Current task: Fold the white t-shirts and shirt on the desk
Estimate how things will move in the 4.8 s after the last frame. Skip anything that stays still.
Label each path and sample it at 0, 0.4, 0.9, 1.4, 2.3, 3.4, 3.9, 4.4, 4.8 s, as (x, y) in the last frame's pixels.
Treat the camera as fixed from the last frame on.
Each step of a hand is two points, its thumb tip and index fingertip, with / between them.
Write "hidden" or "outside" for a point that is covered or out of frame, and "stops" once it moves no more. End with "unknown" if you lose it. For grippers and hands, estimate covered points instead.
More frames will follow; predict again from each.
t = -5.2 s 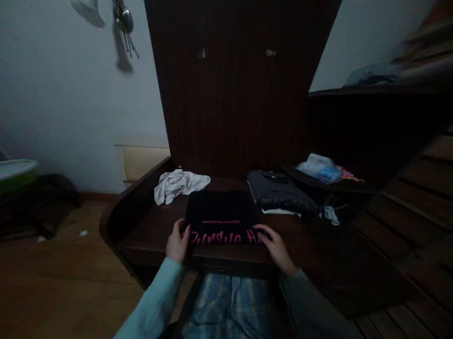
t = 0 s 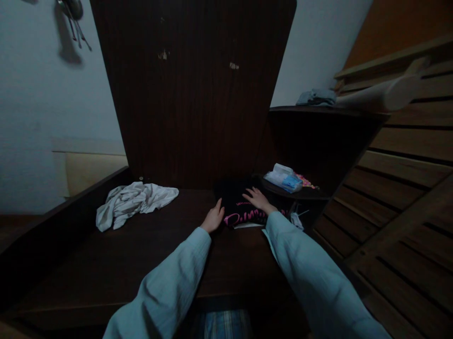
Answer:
black t-shirt with pink lettering: (239, 203) (251, 202) stops
white t-shirt: (132, 202) (132, 202) (132, 202) (139, 207) (164, 217) (159, 227) (162, 260) (148, 259) (149, 259)
left hand: (223, 206)/(221, 197) (214, 210)/(210, 197) (146, 212)/(144, 201) (161, 214)/(158, 215) (139, 212)/(138, 212) (159, 228)/(146, 232) (169, 215)/(180, 206) (136, 215)/(129, 220) (141, 225)/(146, 218)
right hand: (243, 193)/(246, 187) (245, 191)/(253, 189) (227, 210)/(221, 208) (190, 230)/(182, 227) (203, 218)/(202, 215) (185, 233)/(190, 227) (178, 241)/(175, 237) (184, 242)/(176, 239) (183, 234)/(192, 226)

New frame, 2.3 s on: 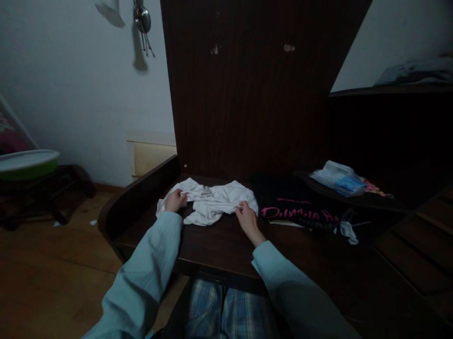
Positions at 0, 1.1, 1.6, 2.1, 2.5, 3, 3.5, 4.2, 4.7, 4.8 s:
white t-shirt: (207, 202) (204, 209) (207, 235) (196, 232) (196, 233) (207, 240) (210, 249) (209, 245) (210, 253) (211, 253)
left hand: (185, 194)/(184, 195) (200, 210)/(190, 212) (209, 201)/(219, 195) (183, 197)/(178, 200) (187, 206)/(190, 201) (193, 212)/(188, 208) (192, 202)/(190, 196) (178, 194)/(180, 192) (182, 201)/(185, 200) (183, 202)/(185, 202)
right hand: (239, 209)/(237, 207) (222, 219)/(226, 215) (217, 225)/(214, 221) (222, 226)/(215, 222) (221, 220)/(228, 214) (226, 212)/(227, 204) (231, 202)/(233, 192) (237, 198)/(236, 198) (239, 200)/(237, 192) (235, 201)/(231, 191)

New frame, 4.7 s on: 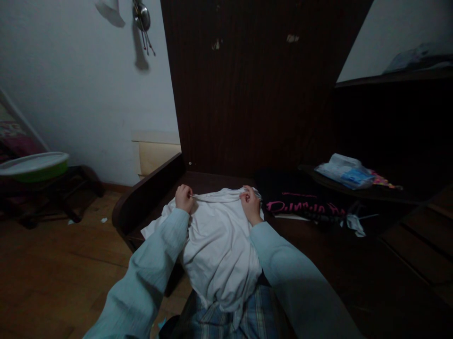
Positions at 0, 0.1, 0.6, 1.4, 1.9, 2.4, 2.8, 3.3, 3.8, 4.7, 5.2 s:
white t-shirt: (218, 245) (219, 244) (218, 241) (218, 241) (217, 243) (217, 233) (215, 238) (211, 236) (226, 240) (224, 239) (224, 236)
left hand: (189, 197)/(191, 196) (190, 197)/(191, 197) (186, 192)/(188, 189) (186, 189)/(187, 191) (181, 189)/(182, 189) (195, 186)/(190, 171) (191, 235)/(187, 220) (186, 217)/(184, 206) (185, 208)/(183, 204) (164, 225)/(165, 227) (155, 219)/(152, 222)
right hand: (244, 195)/(241, 187) (240, 196)/(236, 185) (237, 193)/(234, 193) (254, 190)/(249, 190) (246, 197)/(240, 194) (241, 176)/(243, 163) (251, 236)/(247, 227) (253, 239)/(254, 232) (286, 230)/(290, 227) (288, 237)/(285, 231) (300, 226)/(298, 220)

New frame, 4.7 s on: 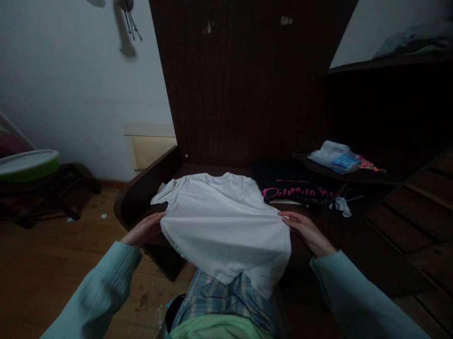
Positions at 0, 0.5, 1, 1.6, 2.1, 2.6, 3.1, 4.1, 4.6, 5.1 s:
white t-shirt: (223, 224) (223, 222) (216, 225) (216, 225) (213, 226) (218, 228) (219, 231) (216, 226) stops
left hand: (166, 215)/(167, 217) (156, 210)/(153, 213) (146, 213)/(144, 210) (190, 212)/(184, 201) (188, 213)/(182, 201) (196, 219)/(193, 206) (187, 211)/(191, 201) (174, 192)/(177, 194) (177, 207)/(182, 202) (172, 211)/(175, 209)
right hand: (281, 219)/(278, 215) (292, 209)/(290, 204) (288, 228)/(285, 219) (242, 231)/(241, 216) (240, 232)/(239, 218) (244, 239)/(247, 222) (204, 212)/(204, 199) (208, 194)/(212, 186) stops

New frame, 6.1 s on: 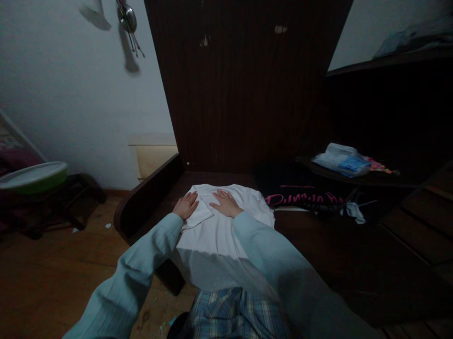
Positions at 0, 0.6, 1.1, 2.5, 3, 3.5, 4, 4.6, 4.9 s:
white t-shirt: (221, 235) (222, 237) (221, 236) (220, 234) (221, 236) (211, 234) stops
left hand: (197, 203)/(199, 197) (187, 199)/(186, 200) (195, 191)/(196, 193) (167, 216)/(167, 219) (196, 202)/(196, 196) (177, 209)/(173, 200) (175, 210)/(172, 202) (174, 210)/(170, 202) unknown
right hand: (209, 204)/(213, 194) (209, 205)/(212, 195) (209, 205)/(212, 195) (210, 205)/(212, 196) (209, 206)/(211, 195) (233, 208)/(234, 201) (242, 199)/(243, 198) (250, 196)/(249, 186) (249, 204)/(250, 202)

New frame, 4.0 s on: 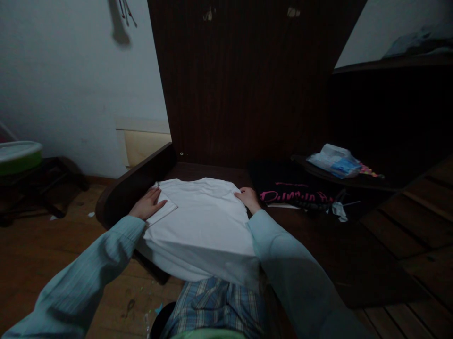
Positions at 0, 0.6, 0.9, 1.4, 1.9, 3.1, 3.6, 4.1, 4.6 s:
right hand: (236, 193)/(237, 192) (244, 190)/(244, 180) (243, 198)/(244, 197) (244, 197)/(245, 199) (238, 196)/(239, 187) (241, 201)/(240, 195) (237, 208)/(235, 207) (237, 203)/(237, 202) (236, 201)/(240, 212)

